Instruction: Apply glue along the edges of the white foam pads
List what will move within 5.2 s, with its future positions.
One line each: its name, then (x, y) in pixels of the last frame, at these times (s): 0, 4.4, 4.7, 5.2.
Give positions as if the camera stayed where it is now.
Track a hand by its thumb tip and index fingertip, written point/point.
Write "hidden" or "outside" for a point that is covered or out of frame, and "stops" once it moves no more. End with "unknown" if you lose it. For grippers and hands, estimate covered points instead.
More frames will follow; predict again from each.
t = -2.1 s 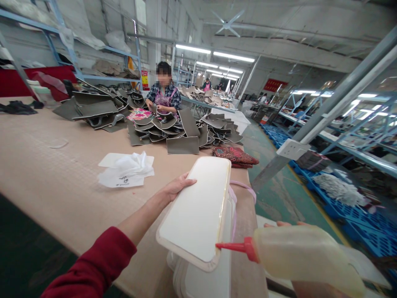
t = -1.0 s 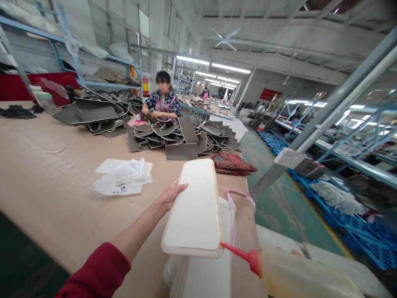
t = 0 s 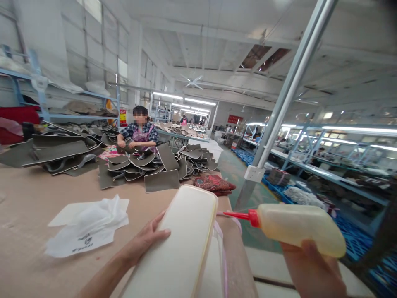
glue squeeze bottle with red nozzle: (293, 226) hidden hidden (216, 262)
white foam pad with beige edge: (178, 247) (184, 230) (181, 226) (186, 219)
left hand: (171, 231)/(173, 210) (166, 218)/(161, 213) (165, 215)/(158, 213) (174, 221)/(169, 227)

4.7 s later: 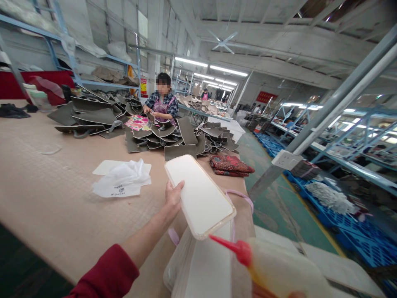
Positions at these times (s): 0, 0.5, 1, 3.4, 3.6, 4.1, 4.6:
glue squeeze bottle with red nozzle: hidden (238, 235) (230, 230) hidden hidden hidden outside
white foam pad with beige edge: (199, 195) (203, 190) (214, 207) (206, 241) (206, 241) (206, 236) (208, 235)
left hand: (184, 183)/(178, 180) (192, 190)/(187, 193) (203, 209)/(196, 212) (200, 225)/(209, 222) (200, 227)/(208, 222) stops

